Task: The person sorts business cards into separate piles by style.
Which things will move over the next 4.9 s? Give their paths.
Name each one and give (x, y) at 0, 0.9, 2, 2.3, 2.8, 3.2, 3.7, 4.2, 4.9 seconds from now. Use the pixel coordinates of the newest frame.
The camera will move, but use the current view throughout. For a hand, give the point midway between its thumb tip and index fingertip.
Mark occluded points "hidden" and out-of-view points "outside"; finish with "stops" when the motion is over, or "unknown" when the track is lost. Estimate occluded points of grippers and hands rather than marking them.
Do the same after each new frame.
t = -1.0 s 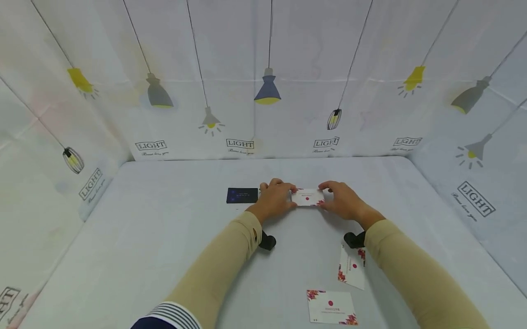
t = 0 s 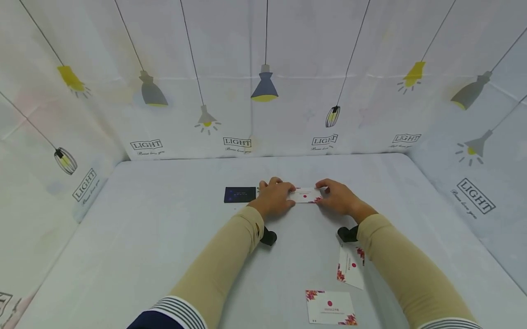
white business card with red flowers: (351, 266) (351, 266) (336, 254) (331, 247) (322, 243) (320, 240) (317, 237) (317, 234) (317, 227)
left hand: (301, 196) (304, 195) (314, 213) (315, 214) (318, 229) (319, 234) (318, 233) (316, 230) (315, 223)
right hand: (322, 192) (326, 202) (335, 233) (334, 231) (331, 227) (330, 230) (329, 231) (326, 230) (328, 227)

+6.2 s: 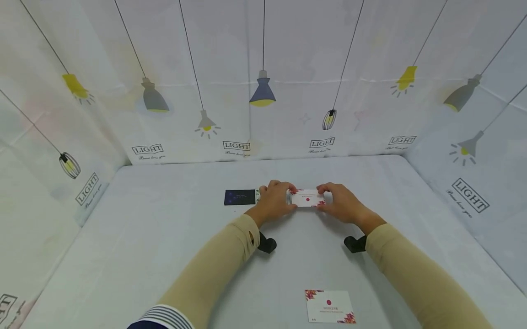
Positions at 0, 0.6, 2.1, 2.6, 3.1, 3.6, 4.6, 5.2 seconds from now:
white business card with red flowers: (329, 306) (329, 306) (329, 306) (329, 306) (329, 306) (329, 306) (329, 303) (326, 289)
left hand: (302, 198) (301, 197) (303, 197) (311, 204) (321, 229) (325, 273) (320, 301) (318, 284)
right hand: (322, 200) (321, 197) (321, 194) (322, 204) (325, 236) (330, 274) (336, 296) (336, 288)

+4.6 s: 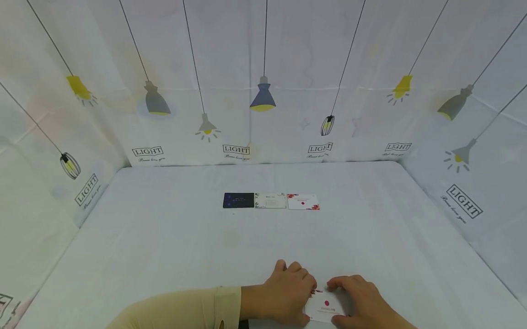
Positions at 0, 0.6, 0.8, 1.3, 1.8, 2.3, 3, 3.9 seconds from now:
white business card with red flowers: (326, 306) (324, 292) (322, 280) (314, 232) (310, 204) (304, 201) stops
left hand: (317, 303) (316, 286) (313, 274) (304, 230) (302, 204) (299, 199) stops
right hand: (333, 299) (334, 290) (336, 277) (329, 231) (323, 203) (317, 198) stops

